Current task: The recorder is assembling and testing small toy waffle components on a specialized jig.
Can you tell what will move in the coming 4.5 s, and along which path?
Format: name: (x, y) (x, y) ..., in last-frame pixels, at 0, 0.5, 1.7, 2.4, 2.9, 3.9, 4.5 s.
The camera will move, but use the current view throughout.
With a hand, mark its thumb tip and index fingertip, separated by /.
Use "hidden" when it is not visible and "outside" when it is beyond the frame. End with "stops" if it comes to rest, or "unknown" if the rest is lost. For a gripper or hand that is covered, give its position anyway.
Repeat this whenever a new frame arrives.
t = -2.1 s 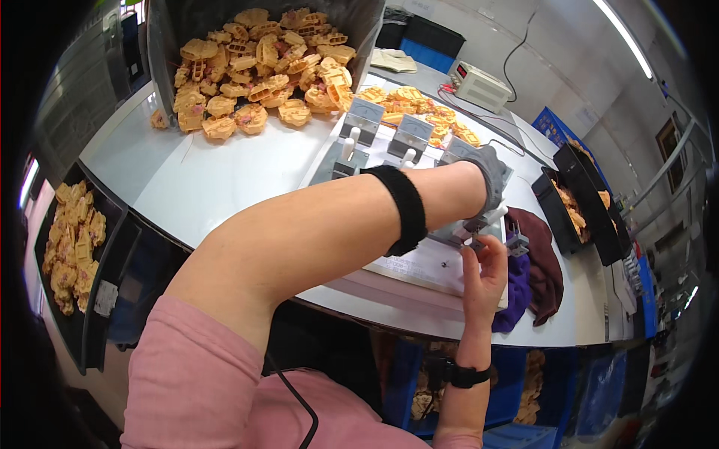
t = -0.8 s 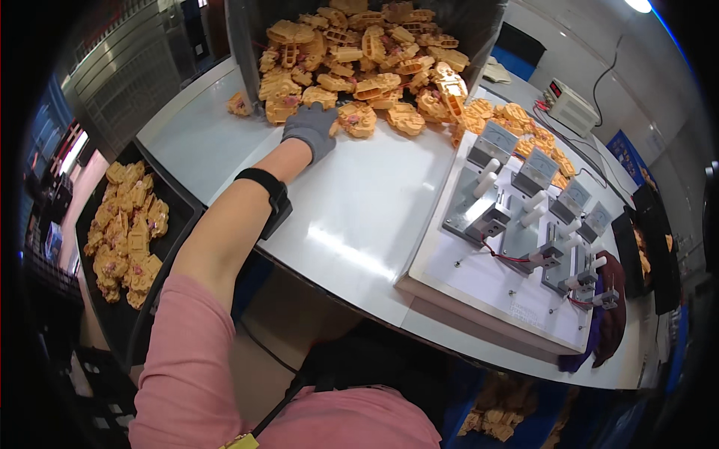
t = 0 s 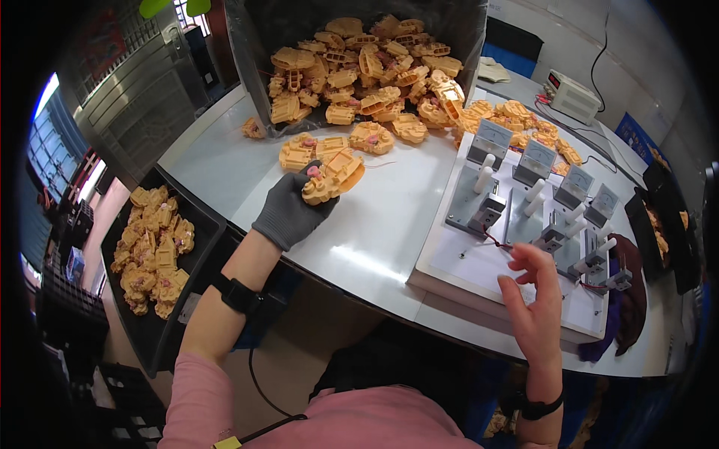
orange plastic toy gearbox: (334, 177) (358, 196) (493, 158) (484, 174) (484, 174) (484, 174) (484, 181)
orange plastic toy gearbox: (298, 153) (298, 153) (298, 153) (298, 153) (295, 157) (315, 208) (295, 202)
left hand: (307, 176)/(320, 165) (336, 187)/(372, 193) (499, 156)/(484, 131) (383, 225)/(380, 177) (297, 178)/(292, 142) (314, 224)/(311, 196) (319, 230)/(317, 202)
right hand: (503, 281)/(516, 249) (483, 241)/(502, 208) (466, 254)/(484, 221) (453, 264)/(466, 256) unknown

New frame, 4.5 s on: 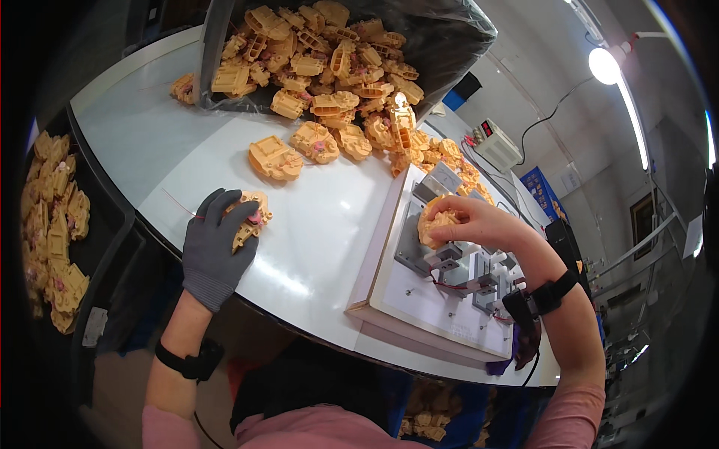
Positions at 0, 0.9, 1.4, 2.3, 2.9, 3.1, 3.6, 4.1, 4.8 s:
orange plastic toy gearbox: (249, 218) (229, 217) (391, 229) (486, 254) (496, 208) (524, 211) (504, 194) (497, 192) (495, 206)
left hand: (244, 240)/(249, 207) (220, 230)/(215, 191) (356, 182)/(379, 200) (469, 264)/(466, 233) (485, 228)/(502, 188) (515, 231)/(520, 187) (500, 203)/(495, 170) (496, 201)/(494, 179) (475, 224)/(482, 197)
right hand: (433, 232)/(430, 223) (542, 274)/(536, 253) (495, 305)/(494, 286) (466, 297)/(476, 281) (457, 292)/(471, 266) (477, 291)/(485, 271) (477, 286)/(484, 263) (469, 288)/(480, 269) (469, 298)/(477, 279)

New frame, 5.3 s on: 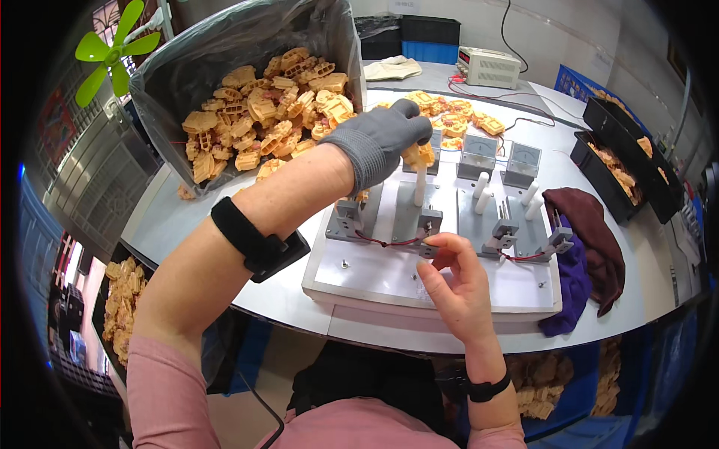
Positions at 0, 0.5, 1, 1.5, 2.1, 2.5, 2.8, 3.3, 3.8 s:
orange plastic toy gearbox: (418, 152) (421, 168) (419, 176) (417, 184) stops
orange plastic toy gearbox: (244, 203) (244, 203) (244, 203) (244, 203) (244, 203) (244, 203) (244, 203) (254, 199) (236, 226)
left hand: (392, 152)/(419, 135) (404, 185)/(420, 174) (437, 210)/(453, 185) (308, 257)/(311, 227) (288, 263)/(290, 251) (267, 266)/(267, 260) (264, 265)/(263, 257) (261, 213)/(253, 185) (241, 225)/(237, 213)
right hand: (419, 269)/(428, 243) (417, 269)/(427, 241) (474, 239)/(477, 217) (451, 244)/(460, 230) (448, 265)/(456, 258) (433, 280)/(436, 274) (428, 281)/(431, 275) (424, 280)/(427, 274) (417, 279)/(422, 272)

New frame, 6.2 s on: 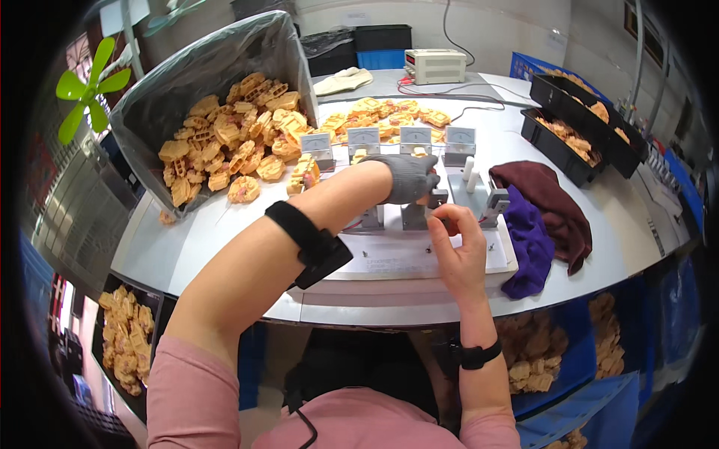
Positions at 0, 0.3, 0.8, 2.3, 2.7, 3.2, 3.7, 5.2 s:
left hand: (440, 186)/(435, 164) (355, 225)/(357, 183) (272, 273)/(272, 256) (280, 272)/(281, 257) (280, 272)/(281, 257) (272, 266)/(275, 254) (306, 259)/(302, 250) (314, 256)/(312, 250)
right hand: (431, 221)/(436, 216) (453, 218)/(466, 203) (442, 255)/(444, 248) (447, 257)/(446, 249) (450, 257)/(447, 250) (450, 257)/(446, 247) (446, 257)/(446, 251) (386, 257)/(387, 252)

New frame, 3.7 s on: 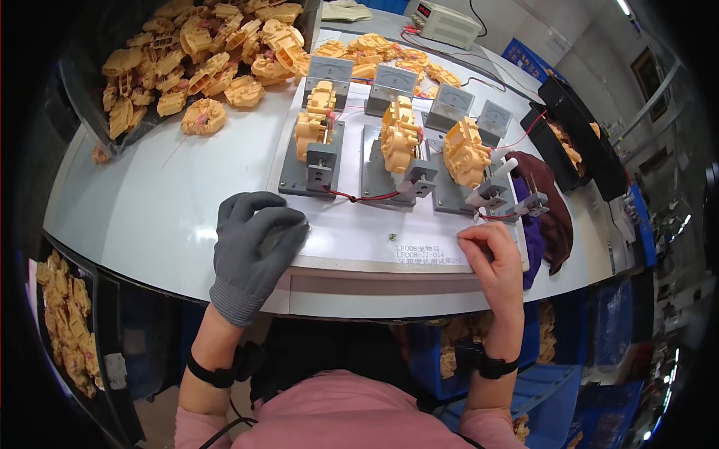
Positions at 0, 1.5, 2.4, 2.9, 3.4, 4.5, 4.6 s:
left hand: (297, 230)/(292, 218) (313, 229)/(308, 220) stops
right hand: (465, 245)/(466, 238) (405, 238)/(406, 232) (409, 233)/(408, 229) (481, 241)/(481, 233) (473, 246)/(473, 237) stops

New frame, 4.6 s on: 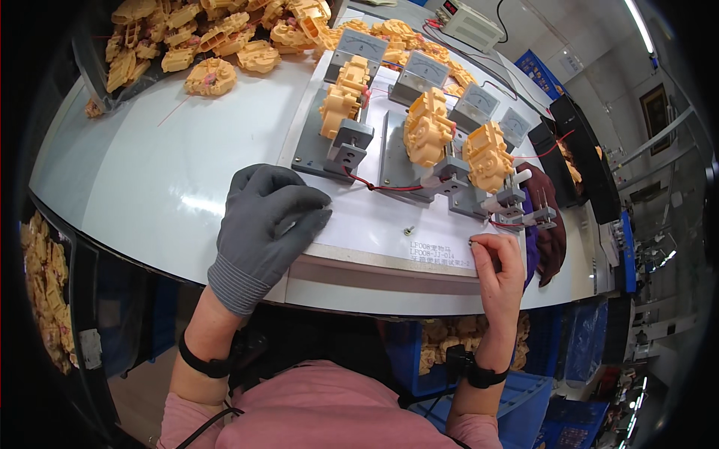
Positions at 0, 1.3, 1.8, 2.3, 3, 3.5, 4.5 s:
left hand: (319, 216)/(316, 201) (318, 216)/(316, 202) (318, 216)/(316, 202) (317, 216)/(314, 200) (313, 220)/(312, 204) (306, 221)/(305, 212) (312, 209)/(309, 200)
right hand: (476, 246)/(477, 241) (476, 246)/(477, 241) (476, 245)/(478, 241) (415, 243)/(420, 226) (414, 235)/(422, 221) (418, 234)/(423, 231) (417, 233)/(422, 230)

